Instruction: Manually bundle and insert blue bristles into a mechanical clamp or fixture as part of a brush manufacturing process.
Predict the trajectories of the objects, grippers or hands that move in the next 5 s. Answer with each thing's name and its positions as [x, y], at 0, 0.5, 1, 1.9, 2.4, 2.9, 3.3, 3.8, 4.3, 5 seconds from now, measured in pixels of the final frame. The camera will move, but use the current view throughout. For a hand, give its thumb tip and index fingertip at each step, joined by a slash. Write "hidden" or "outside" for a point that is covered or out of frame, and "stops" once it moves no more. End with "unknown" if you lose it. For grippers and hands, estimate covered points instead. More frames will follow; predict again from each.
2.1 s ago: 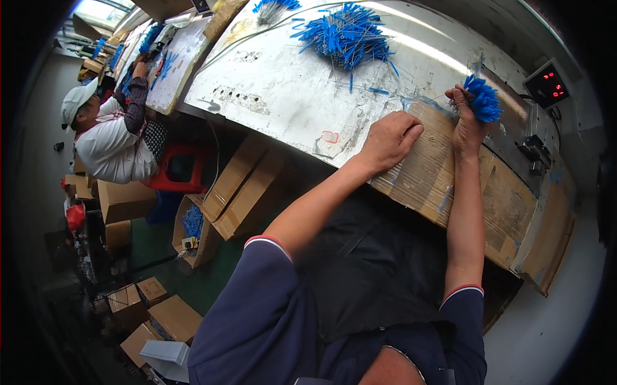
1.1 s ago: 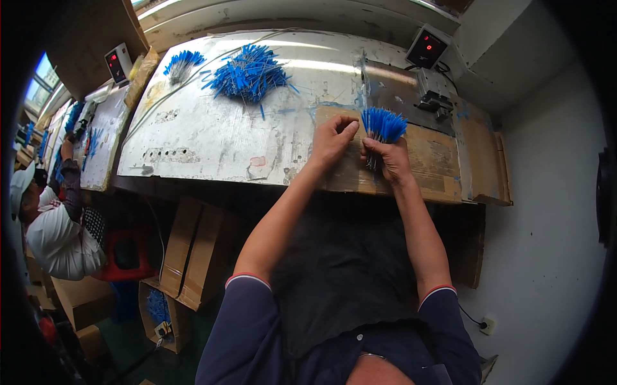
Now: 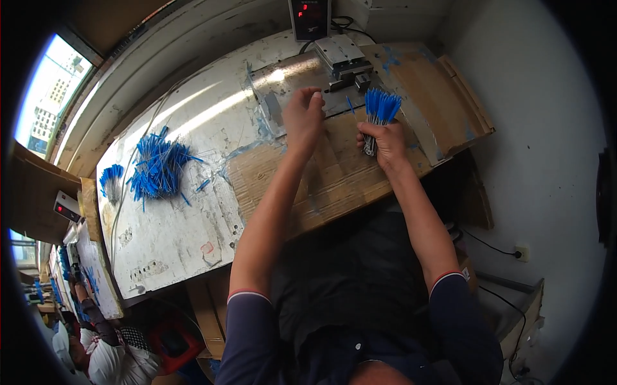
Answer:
large bundle of blue-tipped wire brushes: [379, 116] [381, 90] [380, 91] [378, 89] [386, 95] [384, 100] [375, 99] [385, 101] [381, 92] [383, 94]
small bunch of blue-tipped wire brushes: hidden hidden hidden hidden [345, 87] [347, 88] [347, 71] [342, 67] [337, 66] [351, 77]
left hand: [322, 96]/[322, 93] [317, 85]/[314, 82] [317, 84]/[314, 81] [335, 89]/[327, 85] [339, 96]/[336, 92] [338, 97]/[335, 94] [334, 84]/[329, 82] [330, 84]/[327, 83] [327, 82]/[323, 82] [337, 92]/[334, 90]
right hand: [359, 124]/[363, 123] [366, 99]/[370, 103] [364, 100]/[370, 100] [362, 97]/[367, 99] [371, 97]/[375, 97] [369, 104]/[371, 104] [362, 106]/[364, 107] [366, 105]/[369, 104] [366, 95]/[367, 97] [367, 94]/[369, 95]

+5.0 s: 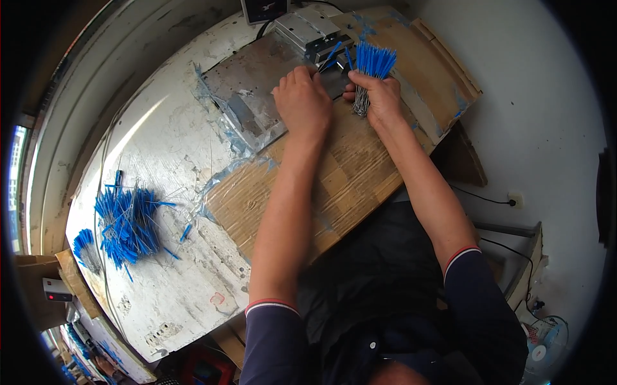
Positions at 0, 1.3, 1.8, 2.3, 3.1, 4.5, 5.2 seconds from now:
small bunch of blue-tipped wire brushes: [330, 56] [313, 49] [331, 55] [333, 62] [312, 48] [327, 60] [313, 48]
left hand: [316, 77]/[312, 75] [304, 71]/[297, 69] [313, 75]/[307, 73] [317, 79]/[314, 76] [304, 71]/[299, 73] [314, 78]/[309, 78] [302, 71]/[296, 71]

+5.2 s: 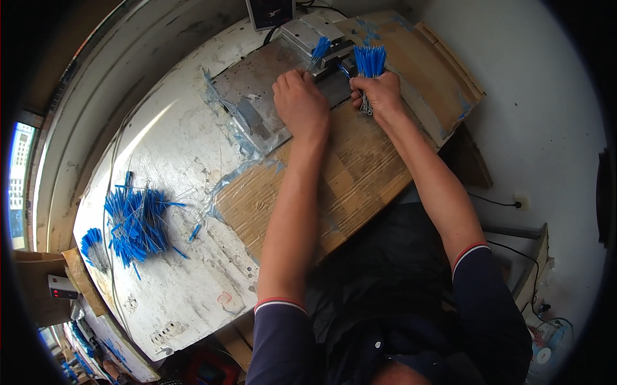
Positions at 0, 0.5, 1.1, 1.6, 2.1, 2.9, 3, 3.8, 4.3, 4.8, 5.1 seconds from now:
large bundle of blue-tipped wire brushes: [369, 71] [379, 67] [395, 69] [375, 72] [369, 68] [374, 75] [375, 76] [367, 76] [361, 82] [370, 81] [368, 83]
small bunch of blue-tipped wire brushes: [318, 53] [342, 58] [348, 61] [315, 49] [316, 52] [329, 57] [330, 57] [322, 53] [327, 50] [321, 51] [315, 51]
left hand: [309, 76]/[303, 75] [327, 79]/[322, 77] [340, 83]/[331, 78] [311, 74]/[307, 77] [310, 75]/[306, 77] [318, 78]/[313, 80] [318, 78]/[314, 80] [314, 77]/[306, 76] [322, 73]/[320, 72] [312, 72]/[309, 70] [314, 73]/[313, 73]
right hand: [353, 81]/[355, 84] [361, 71]/[364, 72] [375, 72]/[378, 71] [356, 82]/[362, 81] [351, 80]/[358, 80] [360, 77]/[362, 77] [360, 79]/[362, 79] [352, 80]/[354, 84] [348, 89]/[349, 90] [359, 83]/[361, 85] [348, 94]/[352, 89]

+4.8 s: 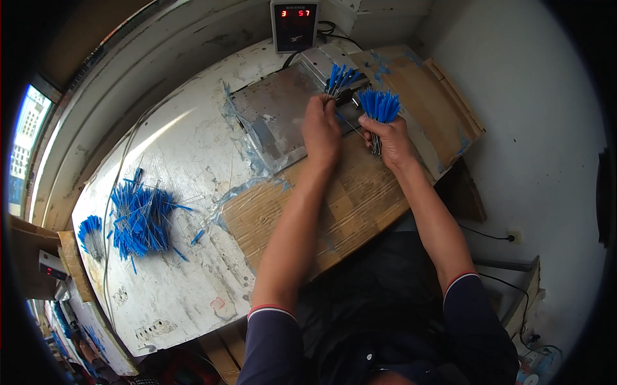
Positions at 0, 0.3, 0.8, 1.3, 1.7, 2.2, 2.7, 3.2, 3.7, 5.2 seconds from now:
small bunch of blue-tipped wire brushes: [337, 82] [331, 81] [329, 82] [337, 85] [341, 86] [345, 94] [334, 83] [339, 83] [344, 88] [350, 84]
left hand: [326, 101]/[324, 99] [329, 102]/[327, 101] [325, 101]/[323, 102] [326, 106]/[321, 105] [331, 108]/[326, 107] [331, 112]/[328, 109] [324, 106]/[318, 105] [326, 106]/[320, 103] [332, 110]/[327, 108] [337, 105]/[333, 102]
right hand: [368, 116]/[370, 118] [357, 126]/[361, 121] [363, 114]/[369, 114] [365, 110]/[367, 114] [373, 112]/[374, 113] [367, 120]/[371, 122] [361, 114]/[366, 115] [362, 109]/[365, 113] [368, 112]/[369, 115] [359, 126]/[359, 123]

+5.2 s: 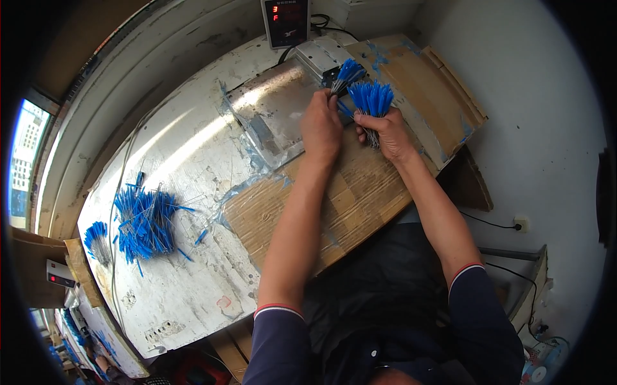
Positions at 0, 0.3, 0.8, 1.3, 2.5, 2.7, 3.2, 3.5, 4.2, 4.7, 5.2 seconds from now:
large bundle of blue-tipped wire brushes: [372, 106] [372, 107] [382, 105] [377, 97] [378, 97] [380, 99] [383, 102] [376, 96] [374, 93] stops
small bunch of blue-tipped wire brushes: [346, 76] [348, 77] [332, 71] [325, 73] [333, 78] [336, 80] [339, 85] [323, 75] [323, 76] [315, 76] [318, 77]
left hand: [334, 98]/[329, 95] [336, 98]/[332, 94] [328, 97]/[324, 94] [318, 96]/[316, 96] [327, 100]/[320, 99] [328, 102]/[321, 100] [328, 106]/[323, 106] [320, 98]/[314, 100] [316, 96]/[312, 99] [312, 99]/[305, 93] [314, 100]/[308, 100]
right hand: [357, 117]/[357, 114] [355, 118]/[357, 115] [362, 115]/[366, 113] [362, 105]/[366, 107] [364, 103]/[366, 104] [365, 105]/[367, 105] [367, 112]/[370, 111] [361, 107]/[365, 108] [358, 103]/[362, 105] stops

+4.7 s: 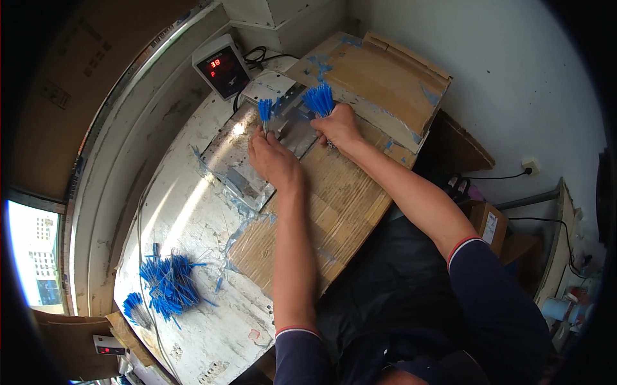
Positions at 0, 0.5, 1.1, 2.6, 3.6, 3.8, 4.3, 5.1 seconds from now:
large bundle of blue-tipped wire brushes: [321, 106] [321, 106] [335, 111] [326, 123] [319, 109] [319, 110] [329, 113] [321, 109]
small bunch of blue-tipped wire brushes: [265, 114] [269, 113] [285, 113] [268, 112] [248, 124] [256, 121] [284, 112] [262, 116]
left hand: [270, 136]/[263, 132] [273, 136]/[269, 137] [283, 136]/[280, 138] [281, 129]/[286, 131] [264, 133]/[265, 134] [268, 133]/[268, 135] [284, 133]/[280, 138] [270, 134]/[269, 141]
right hand: [314, 122]/[318, 126] [311, 122]/[316, 124] [320, 120]/[323, 121] [316, 140]/[319, 138] [310, 122]/[316, 126] [310, 122]/[314, 127] [319, 126]/[322, 127] [312, 126]/[318, 126]

